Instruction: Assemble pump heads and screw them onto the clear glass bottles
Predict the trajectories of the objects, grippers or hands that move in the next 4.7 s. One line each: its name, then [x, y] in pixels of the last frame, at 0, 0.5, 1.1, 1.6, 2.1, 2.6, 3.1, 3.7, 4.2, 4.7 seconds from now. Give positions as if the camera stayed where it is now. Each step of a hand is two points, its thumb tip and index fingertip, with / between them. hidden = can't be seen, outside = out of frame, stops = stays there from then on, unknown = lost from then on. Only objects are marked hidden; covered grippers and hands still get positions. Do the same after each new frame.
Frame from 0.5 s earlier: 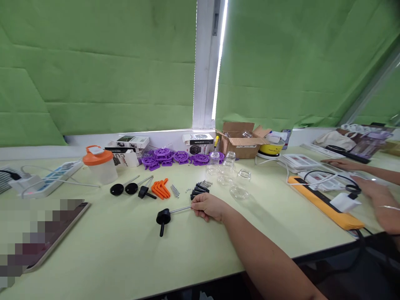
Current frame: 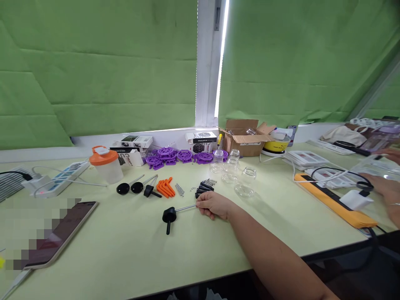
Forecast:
black pump head with tube: [170, 215] [172, 213] [170, 203] [171, 204] [173, 205] [172, 203] [172, 204] [172, 204] [171, 200] [170, 200]
right hand: [198, 206]/[200, 208] [198, 204]/[201, 207] [197, 195]/[200, 201] [198, 198]/[200, 199] [198, 194]/[202, 202] [199, 191]/[200, 199] [199, 197]/[201, 200] stops

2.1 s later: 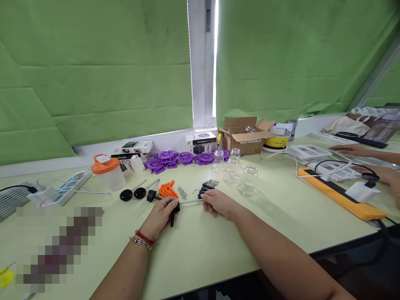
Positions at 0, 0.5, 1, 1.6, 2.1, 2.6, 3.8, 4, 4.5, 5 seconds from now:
black pump head with tube: [176, 208] [175, 207] [175, 208] [175, 207] [174, 203] [173, 203] [113, 196] [103, 195] [113, 196] [118, 198]

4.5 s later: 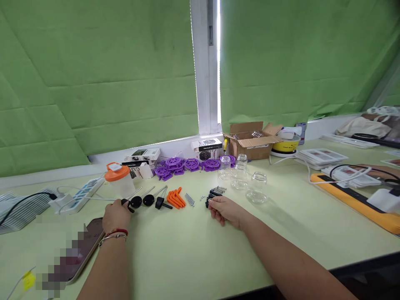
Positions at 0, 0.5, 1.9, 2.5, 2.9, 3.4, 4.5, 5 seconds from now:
left hand: [127, 201]/[124, 205] [130, 202]/[127, 206] [130, 196]/[126, 194] [153, 227]/[142, 217] [158, 232]/[148, 218] [159, 231]/[149, 217] unknown
right hand: [208, 201]/[211, 210] [208, 201]/[211, 209] [207, 201]/[211, 209] [225, 191]/[226, 197] [224, 221]/[231, 200] [222, 222]/[230, 201] unknown

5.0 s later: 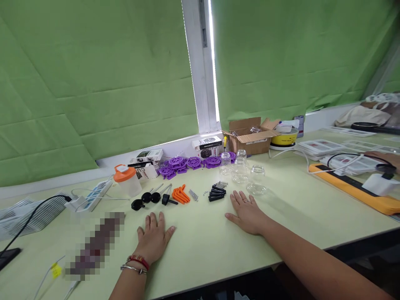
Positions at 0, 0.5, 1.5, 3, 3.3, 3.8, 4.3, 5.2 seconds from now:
left hand: [172, 226]/[161, 214] [198, 236]/[185, 218] [205, 201]/[205, 200] [203, 203]/[200, 205] [203, 203]/[200, 205] [202, 202]/[199, 204] [203, 203]/[200, 205] [204, 204]/[204, 201]
right hand: [226, 213]/[231, 195] [224, 201]/[220, 197] [210, 199]/[207, 199] [222, 186]/[217, 186] [222, 186]/[218, 185] [218, 182]/[214, 182] [219, 183]/[214, 185] [201, 198]/[197, 202]

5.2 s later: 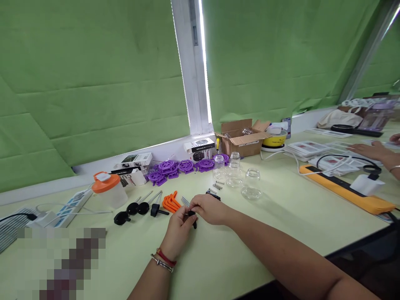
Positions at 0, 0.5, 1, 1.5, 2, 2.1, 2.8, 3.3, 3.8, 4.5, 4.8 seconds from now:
black L-shaped plastic nozzle: [193, 218] [193, 215] [195, 214] [195, 215] [193, 215] [193, 215] [194, 216] [193, 217] [194, 222] [187, 228] [185, 228]
left hand: [198, 215]/[198, 212] [196, 212]/[193, 212] [197, 214]/[195, 213] [198, 215]/[196, 214] [198, 215]/[198, 212] [198, 215]/[198, 213] [199, 216]/[199, 213] [198, 215]/[198, 214] [197, 218]/[194, 209] [186, 222]/[185, 222] [181, 222]/[181, 225]
right hand: [195, 208]/[190, 213] [215, 186]/[212, 187] [215, 192]/[218, 195] [216, 189]/[216, 191] [200, 202]/[197, 203] [200, 205]/[199, 206] [197, 209]/[190, 202] [198, 213]/[191, 216] [197, 214]/[190, 215] [192, 228]/[189, 221] [189, 228]/[188, 223]

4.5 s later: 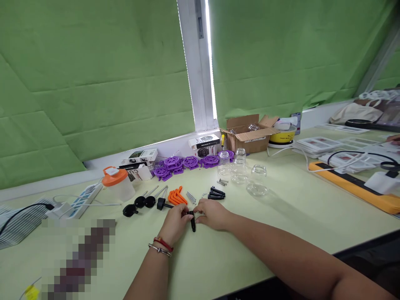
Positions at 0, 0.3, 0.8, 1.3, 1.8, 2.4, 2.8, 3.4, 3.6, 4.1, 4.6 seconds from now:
black L-shaped plastic nozzle: [193, 221] [190, 221] [181, 220] [172, 223] [174, 219] stops
black L-shaped plastic nozzle: hidden hidden hidden [211, 197] [209, 198] [198, 211] [204, 213] stops
left hand: [191, 216]/[190, 216] [186, 215]/[186, 218] [176, 216]/[177, 217] [166, 217]/[169, 218] [176, 203]/[177, 205] [199, 205]/[200, 209] [206, 211]/[206, 212] stops
right hand: [196, 222]/[194, 215] [194, 221]/[192, 217] [208, 204]/[207, 205] [221, 201]/[217, 202] [214, 201]/[213, 200] [205, 197]/[203, 198] [221, 186]/[217, 186] [218, 188]/[213, 189] stops

